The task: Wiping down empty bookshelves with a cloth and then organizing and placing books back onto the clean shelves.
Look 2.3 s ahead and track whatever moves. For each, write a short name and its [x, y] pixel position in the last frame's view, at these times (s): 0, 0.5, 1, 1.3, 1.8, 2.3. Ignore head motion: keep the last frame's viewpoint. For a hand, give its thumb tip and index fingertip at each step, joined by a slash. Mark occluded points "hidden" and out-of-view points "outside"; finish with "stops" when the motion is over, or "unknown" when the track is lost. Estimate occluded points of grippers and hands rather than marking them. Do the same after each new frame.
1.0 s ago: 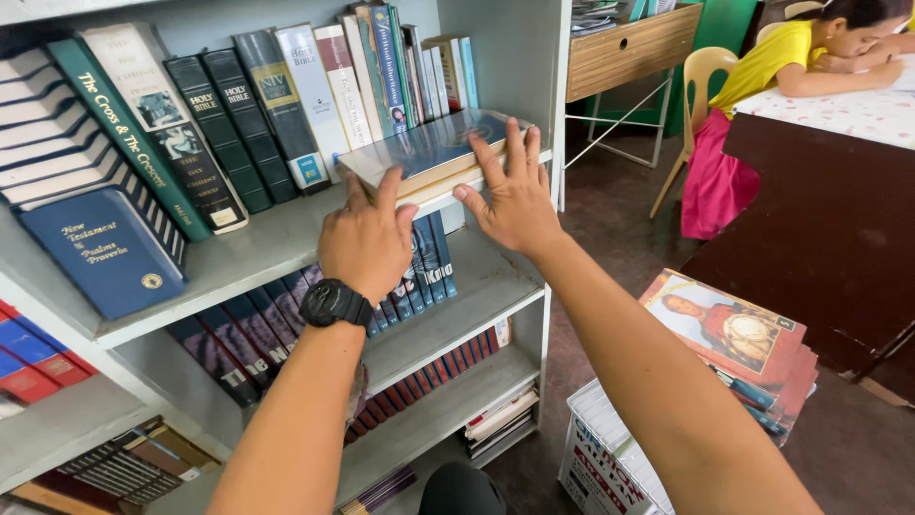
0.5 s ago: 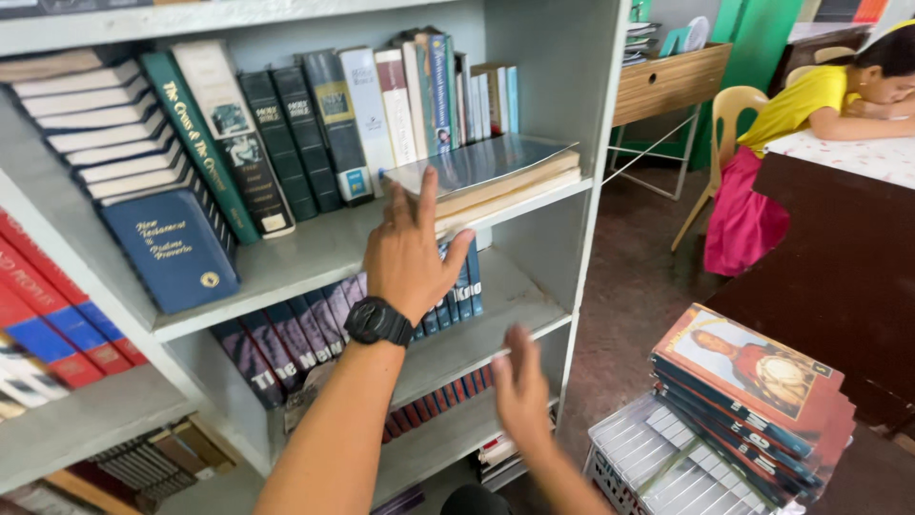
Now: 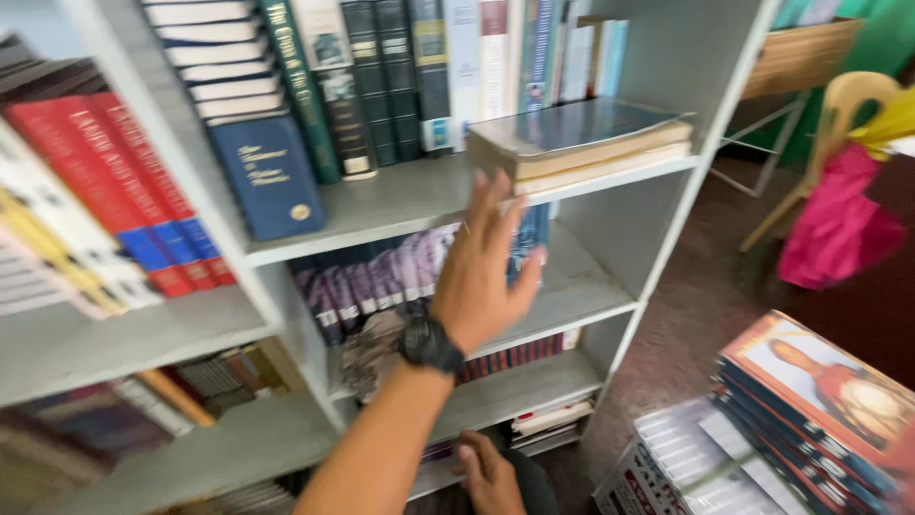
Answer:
stack of two books with blue cover on top: [579, 142] [579, 142] [579, 142] [593, 128] [582, 142] [574, 208]
left hand: [539, 263]/[529, 212] [487, 486]/[497, 448] [478, 474]/[467, 443] [510, 439]/[507, 415] [558, 315]/[553, 277] [530, 253]/[517, 185]
right hand: [464, 455]/[458, 439] [457, 456]/[436, 453] [529, 244]/[549, 164] [565, 188]/[549, 154] [581, 199]/[554, 171] [659, 258]/[661, 210]

